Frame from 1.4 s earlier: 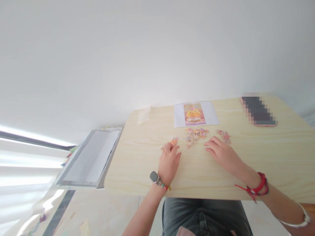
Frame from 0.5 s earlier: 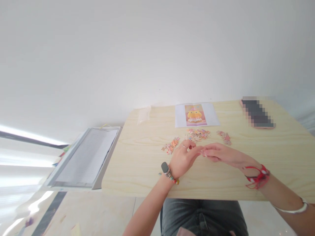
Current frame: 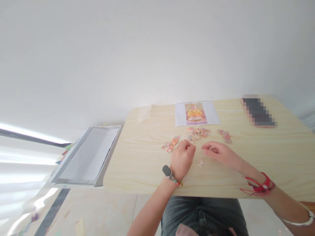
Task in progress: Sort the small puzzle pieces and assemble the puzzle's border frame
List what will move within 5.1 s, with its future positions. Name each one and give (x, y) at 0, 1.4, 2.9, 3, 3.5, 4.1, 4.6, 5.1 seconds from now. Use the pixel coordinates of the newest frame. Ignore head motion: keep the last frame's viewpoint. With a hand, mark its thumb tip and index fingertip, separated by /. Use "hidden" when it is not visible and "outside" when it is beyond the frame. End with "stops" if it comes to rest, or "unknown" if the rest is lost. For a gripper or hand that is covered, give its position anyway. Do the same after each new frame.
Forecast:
small pale pink puzzle piece: (201, 163) (212, 153) hidden hidden hidden hidden hidden hidden
small peach puzzle piece: hidden hidden (190, 141) (190, 141) (191, 142) (200, 149) (199, 146) (197, 147)
left hand: (193, 150)/(195, 150) (210, 155)/(210, 151) (187, 145)/(188, 144) (188, 145)/(188, 143) (189, 144)/(190, 141) (196, 150)/(197, 150) (194, 148)/(195, 148) (192, 147)/(194, 146)
right hand: (205, 152)/(203, 152) (217, 154)/(215, 156) (194, 143)/(194, 146) (195, 143)/(195, 145) (196, 143)/(194, 145) (201, 147)/(201, 153) (204, 147)/(201, 148) (202, 148)/(200, 149)

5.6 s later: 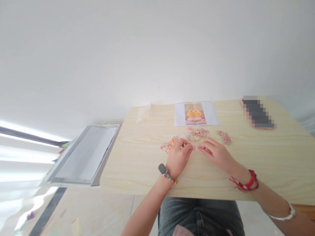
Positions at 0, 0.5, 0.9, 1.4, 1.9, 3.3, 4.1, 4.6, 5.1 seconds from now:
small peach puzzle piece: (195, 147) (185, 147) (167, 147) hidden hidden hidden hidden hidden hidden
small pink puzzle piece: hidden hidden hidden (189, 144) (188, 144) (225, 138) hidden hidden hidden
left hand: (191, 149)/(192, 149) (180, 147)/(181, 148) (163, 148)/(165, 149) (179, 148)/(181, 146) (184, 146)/(185, 148) (219, 137)/(219, 138) (181, 149)/(183, 146) (194, 147)/(198, 147) (194, 146)/(196, 147)
right hand: (201, 149)/(199, 151) (189, 147)/(188, 149) (170, 146)/(169, 148) (201, 145)/(198, 146) (191, 145)/(190, 147) (229, 141)/(226, 141) (197, 139)/(196, 139) (201, 145)/(200, 150) (206, 147)/(203, 149)

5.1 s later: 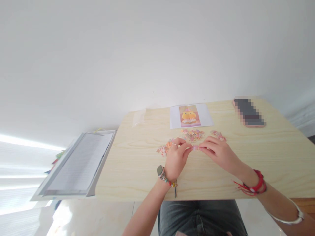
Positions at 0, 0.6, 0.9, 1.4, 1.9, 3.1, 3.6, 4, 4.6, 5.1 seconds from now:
small bright pink puzzle piece: (195, 148) (193, 149) (195, 148) (220, 137) hidden hidden hidden hidden hidden hidden
small dark pink puzzle piece: hidden hidden hidden hidden hidden (191, 142) (196, 149) (199, 148) (219, 133) hidden
left hand: (190, 148)/(192, 148) (188, 149)/(190, 149) (190, 149)/(192, 149) (215, 137)/(215, 138) (201, 138)/(204, 135) (187, 147)/(189, 143) (192, 152)/(194, 149) (195, 151)/(197, 149) (214, 133)/(214, 134) (191, 144)/(193, 138)
right hand: (202, 148)/(199, 150) (199, 150)/(196, 151) (201, 149)/(198, 150) (225, 139)/(222, 140) (225, 137)/(221, 138) (197, 143)/(195, 142) (201, 150)/(200, 150) (204, 150)/(202, 150) (221, 135)/(220, 137) (216, 139)/(211, 138)

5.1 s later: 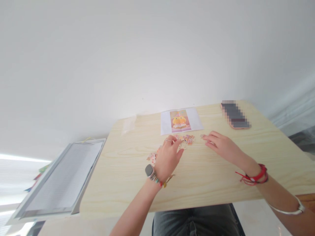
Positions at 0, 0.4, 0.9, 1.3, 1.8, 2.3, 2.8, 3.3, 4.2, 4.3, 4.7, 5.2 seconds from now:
small pale pink puzzle piece: hidden hidden (191, 155) (190, 161) (188, 156) (195, 153) (216, 142) hidden hidden hidden hidden hidden
small orange patterned puzzle piece: hidden hidden hidden hidden hidden hidden hidden hidden hidden (180, 148) (187, 153) (184, 154)
left hand: (182, 149)/(184, 143) (171, 162)/(173, 156) (183, 160)/(189, 156) (186, 160)/(190, 158) (185, 158)/(187, 154) (193, 156)/(194, 152) (212, 143)/(213, 142) (186, 151)/(188, 145) (174, 153)/(175, 148) (175, 153)/(177, 147) (182, 155)/(184, 151) (180, 157)/(182, 154)
right hand: (206, 143)/(201, 142) (188, 148)/(186, 149) (190, 158)/(189, 162) unknown

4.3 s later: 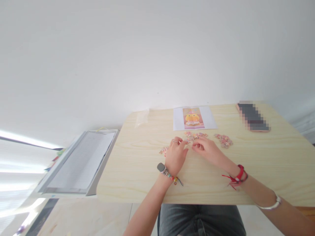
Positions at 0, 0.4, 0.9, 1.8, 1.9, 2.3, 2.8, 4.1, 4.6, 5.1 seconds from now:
small orange patterned puzzle piece: (191, 145) (199, 150) (196, 151) (174, 152) (168, 151) (166, 152) hidden hidden hidden hidden
small pale pink puzzle piece: hidden hidden hidden hidden hidden hidden hidden (198, 151) (203, 150) (215, 144)
left hand: (186, 149)/(188, 144) (194, 151)/(196, 148) (192, 153)/(193, 150) (170, 153)/(172, 154) (164, 153)/(167, 154) (161, 154)/(163, 154) (185, 149)/(186, 146) (192, 150)/(194, 152) (197, 148)/(198, 149) (209, 145)/(211, 146)
right hand: (193, 147)/(193, 149) (200, 149)/(201, 157) (201, 151)/(197, 152) (179, 153)/(177, 154) (173, 153)/(172, 154) (173, 151)/(172, 153) (196, 146)/(196, 145) (203, 154)/(201, 156) (207, 150)/(206, 152) (221, 147)/(217, 148)

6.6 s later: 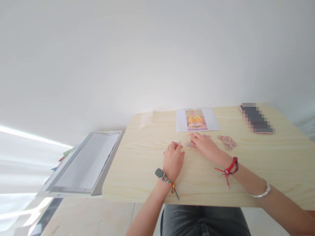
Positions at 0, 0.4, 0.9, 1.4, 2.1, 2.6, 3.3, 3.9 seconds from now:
small peach puzzle piece: hidden (196, 150) (198, 151) (183, 154) (170, 149) hidden hidden hidden
small pale multicolored puzzle piece: hidden hidden hidden hidden hidden hidden (187, 145) (178, 153)
left hand: (182, 153)/(183, 149) (192, 151)/(193, 151) (194, 152)/(194, 153) (179, 154)/(179, 156) (165, 149)/(167, 150) (169, 152)/(171, 150) (183, 145)/(184, 148) (173, 154)/(176, 154)
right hand: (193, 143)/(192, 145) (201, 151)/(199, 149) (204, 152)/(200, 151) (187, 154)/(187, 156) (175, 148)/(176, 151) (196, 148)/(195, 151) (191, 143)/(189, 146) (182, 152)/(182, 154)

